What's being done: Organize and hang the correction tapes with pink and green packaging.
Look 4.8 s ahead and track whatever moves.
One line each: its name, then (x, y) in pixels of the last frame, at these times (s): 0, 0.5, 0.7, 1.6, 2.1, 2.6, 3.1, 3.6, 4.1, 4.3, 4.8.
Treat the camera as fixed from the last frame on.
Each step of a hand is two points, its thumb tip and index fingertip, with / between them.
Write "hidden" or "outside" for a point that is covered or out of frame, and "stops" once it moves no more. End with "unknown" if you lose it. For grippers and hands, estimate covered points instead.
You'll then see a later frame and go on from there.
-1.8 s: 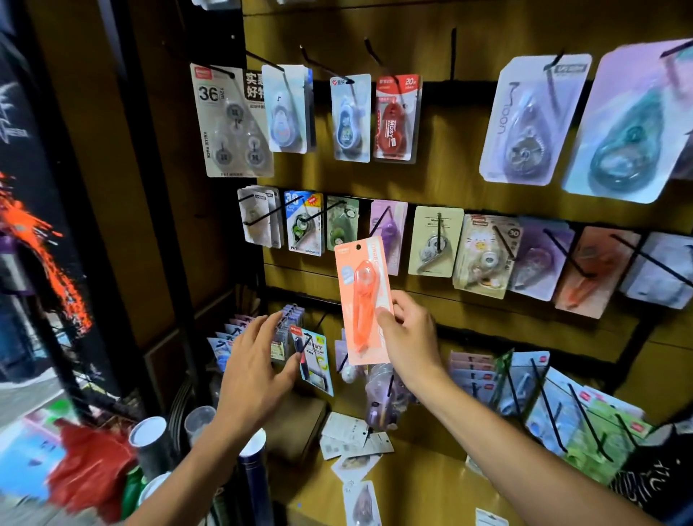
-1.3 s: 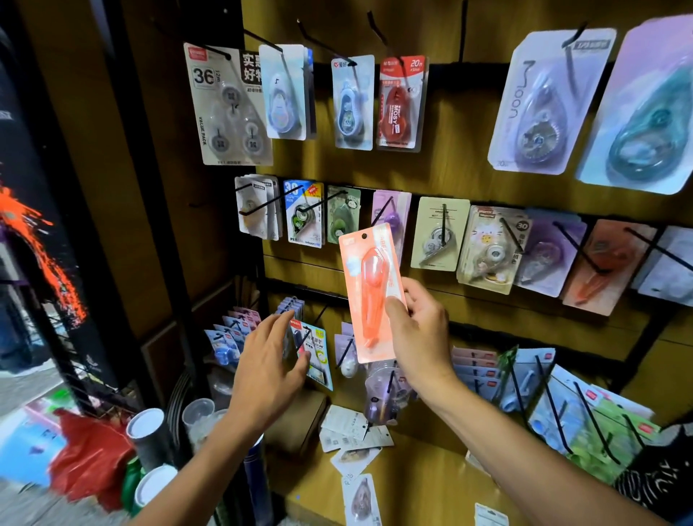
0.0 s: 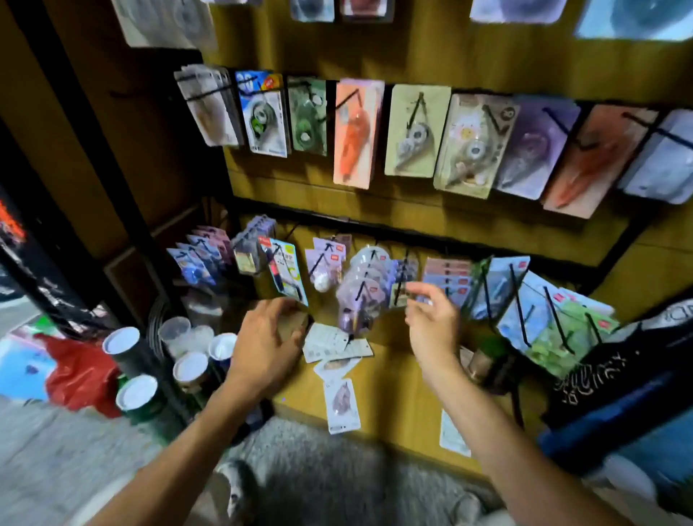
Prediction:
white pack of pink correction tape: (342, 405) (342, 405) (345, 403) (361, 422) (358, 420) (368, 414) (368, 415) (361, 406) (355, 400) (351, 399) (320, 384)
dark green panda correction tape pack: (453, 434) (449, 414) (448, 414) (390, 423) (395, 418) (394, 404) (393, 402) (386, 402) (382, 400) (379, 397) (371, 379)
light green panda correction tape pack: (455, 360) (455, 360) (455, 360) (455, 360) (455, 360) (455, 360) (455, 360) (455, 360) (442, 371) (428, 389) (419, 405)
left hand: (304, 341)/(299, 317) (357, 432)/(348, 416) (354, 440)/(349, 406) (372, 448)/(349, 419) (362, 437)/(359, 425) (364, 413)/(364, 406) (347, 390)/(360, 400) (377, 432)/(371, 420) (370, 429)/(364, 416) (367, 429)/(359, 416) (350, 419)/(336, 406)
right hand: (411, 322)/(404, 301) (440, 449)/(442, 434) (435, 444)/(449, 419) (388, 437)/(398, 437) (395, 434)/(405, 431) (398, 424)/(397, 415) (394, 422)/(397, 414) (408, 392)/(413, 394) (435, 361)/(442, 366) (433, 397)/(433, 384) (438, 389)/(434, 390)

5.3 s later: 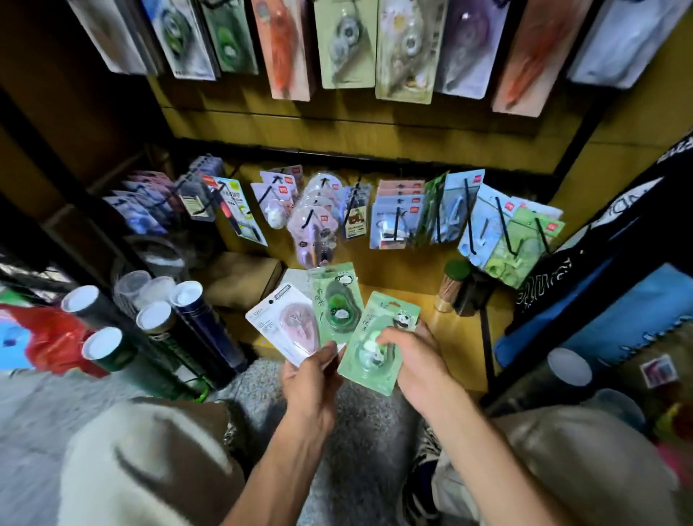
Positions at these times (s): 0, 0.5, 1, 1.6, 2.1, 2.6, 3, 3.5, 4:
white pack of pink correction tape: (288, 324) (267, 227) (299, 171) (243, 159) (146, 180) (10, 139) (12, 122) (26, 124) (37, 111)
dark green panda correction tape pack: (337, 304) (329, 194) (367, 144) (309, 138) (206, 154) (97, 121) (96, 108) (107, 112) (120, 100)
light green panda correction tape pack: (379, 342) (398, 234) (445, 145) (372, 131) (241, 122) (166, 101) (114, 31) (102, 22) (218, 16)
left hand: (337, 348)/(322, 330) (335, 256)/(317, 239) (365, 210)/(351, 195) (302, 199)/(288, 187) (200, 209)/(191, 200) (93, 176)/(72, 164) (86, 160)/(67, 147) (98, 162)/(78, 149) (107, 152)/(93, 141)
right hand: (371, 341)/(376, 318) (400, 234)/(424, 204) (440, 193)/(451, 165) (365, 166)/(376, 150) (246, 159)/(255, 147) (187, 134)/(194, 127) (145, 76)/(150, 68) (123, 49)/(132, 56) (212, 30)/(236, 50)

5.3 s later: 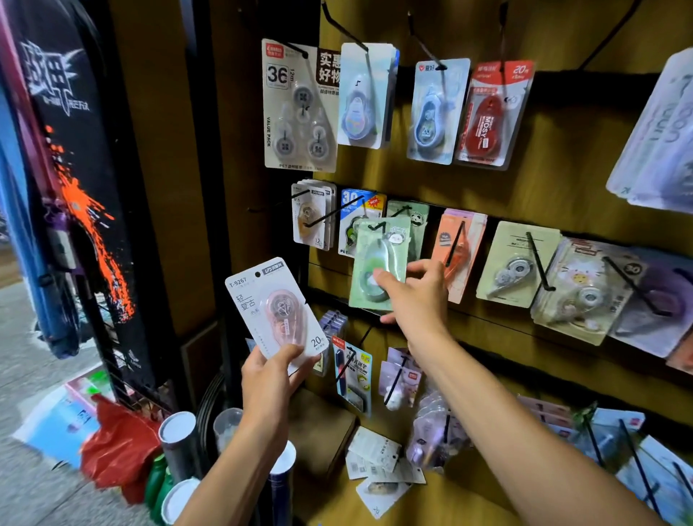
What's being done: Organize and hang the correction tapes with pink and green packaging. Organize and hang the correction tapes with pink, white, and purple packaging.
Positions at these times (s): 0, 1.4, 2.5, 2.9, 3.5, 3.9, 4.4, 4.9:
white pack of pink correction tape: (277, 316) (472, 314) (257, 250) (280, 235) (302, 222) stops
dark green panda correction tape pack: (380, 262) (399, 237) stops
purple correction tape pack: (404, 472) (404, 472) (404, 472) (404, 472) (404, 472) (404, 472) (404, 472) (421, 498)
white pack of beige correction tape: hidden hidden hidden hidden hidden hidden (357, 464) (363, 482)
pink cartoon correction tape pack: (374, 447) (374, 447) (374, 447) (374, 447) (374, 447) (374, 447) (374, 447) (366, 461)
left hand: (297, 347)/(296, 327) (401, 379)/(381, 334) (232, 354)/(201, 308) (231, 364)/(209, 322) (275, 410)/(260, 366) outside/(349, 487) outside/(344, 517) outside/(346, 519)
right hand: (382, 266)/(404, 267) (507, 349)/(513, 346) (276, 261)/(271, 256) (294, 259)/(288, 242) (335, 333)/(334, 312) outside/(383, 516) (381, 501)/(380, 471) (370, 503)/(374, 464)

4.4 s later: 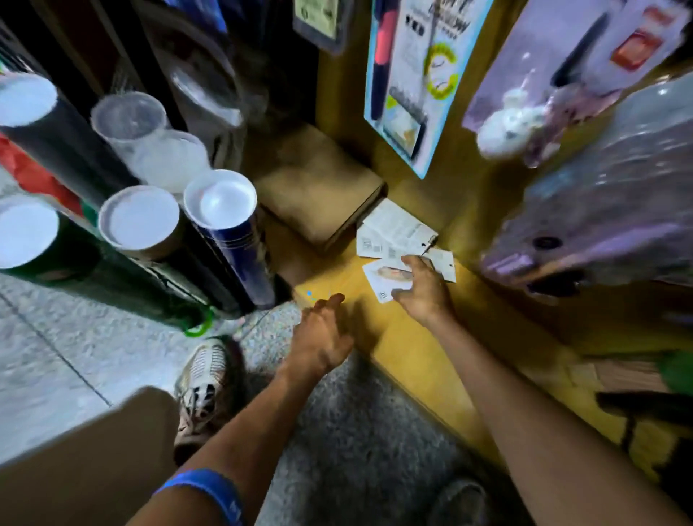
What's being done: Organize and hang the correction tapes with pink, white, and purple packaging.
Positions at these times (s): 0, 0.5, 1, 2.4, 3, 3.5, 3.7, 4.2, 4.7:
purple correction tape pack: (439, 265) (441, 293) hidden outside hidden hidden hidden hidden hidden
white pack of beige correction tape: (371, 243) (374, 264) hidden outside hidden hidden hidden hidden hidden
pink cartoon correction tape pack: (400, 227) (383, 241) (412, 256) hidden hidden hidden hidden hidden hidden
white pack of beige correction tape: (388, 279) (388, 279) (391, 304) hidden (413, 332) stops
left hand: (352, 331)/(340, 297) (346, 326)/(343, 297) (364, 316)/(363, 297) outside/(596, 347) unknown
right hand: (394, 291)/(402, 258) (377, 287)/(394, 248) (426, 283)/(423, 271) unknown

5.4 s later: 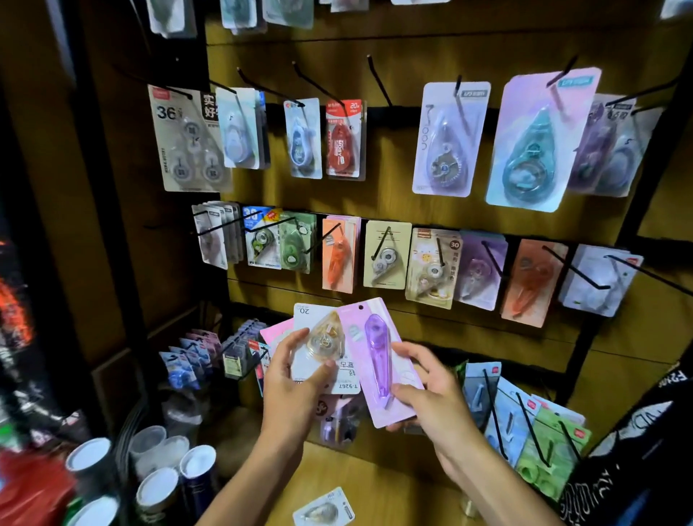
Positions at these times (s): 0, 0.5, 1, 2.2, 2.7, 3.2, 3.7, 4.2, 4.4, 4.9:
purple correction tape pack: (379, 360) (383, 351) (454, 336) (486, 345) (512, 354) (590, 346) (599, 347) (598, 355) (591, 350) (541, 296)
white pack of beige correction tape: (325, 347) (324, 344) (368, 346) (390, 344) (376, 344) (439, 350) (443, 358) (444, 358) (447, 358) (441, 343)
pink cartoon correction tape pack: (278, 339) (331, 402) (376, 405) (399, 405) (386, 404) (440, 417) (444, 419) (444, 418) (448, 417) (436, 403)
left hand: (329, 361)/(311, 331) (333, 357)/(311, 332) (376, 359)/(359, 333) (396, 357)/(378, 329) (383, 357)/(365, 330) (448, 375)/(410, 325) (447, 376)/(422, 341) (449, 379)/(422, 343) (452, 375)/(425, 339) (443, 362)/(424, 330)
right hand: (390, 391)/(385, 355) (393, 384)/(413, 339) (466, 378)/(470, 365) (494, 384)/(504, 369) (514, 397)/(525, 386) (588, 392)/(601, 380) (607, 390)/(647, 367) (608, 399)/(631, 365) (598, 388)/(621, 352) (542, 340)/(556, 299)

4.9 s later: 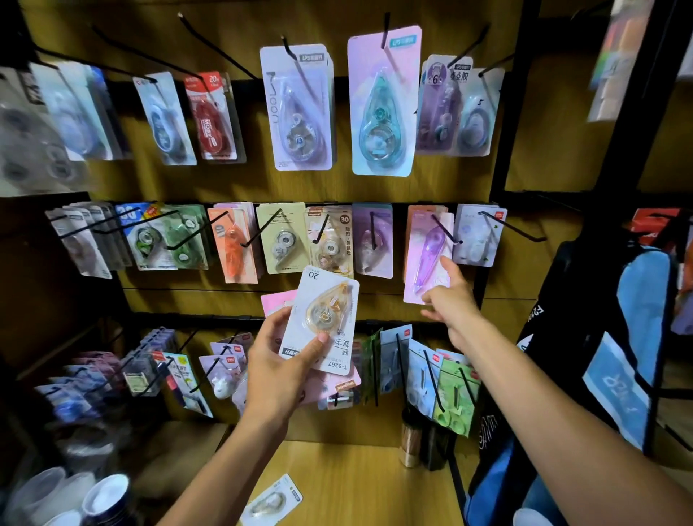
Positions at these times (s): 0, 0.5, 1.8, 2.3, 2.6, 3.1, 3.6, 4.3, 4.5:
white pack of beige correction tape: (322, 320) (298, 356) (296, 385) (284, 364) (284, 376) (285, 406) (185, 340) outside outside
pink cartoon correction tape pack: (321, 380) (272, 416) (235, 408) (212, 384) (199, 354) (216, 347) (62, 360) outside outside
left hand: (325, 338)/(305, 310) (293, 379)/(278, 354) (223, 380)/(239, 374) (248, 391)/(230, 371) (240, 369)/(223, 356) (238, 350)/(233, 347) (75, 367)/(61, 345) outside outside
right hand: (427, 299)/(438, 258) (310, 343)/(322, 328) (305, 369)/(306, 367) (326, 348)/(332, 336) (316, 393)/(314, 358) (313, 405)/(313, 401) (219, 358)/(204, 347) (17, 293)/(11, 291) (6, 296)/outside

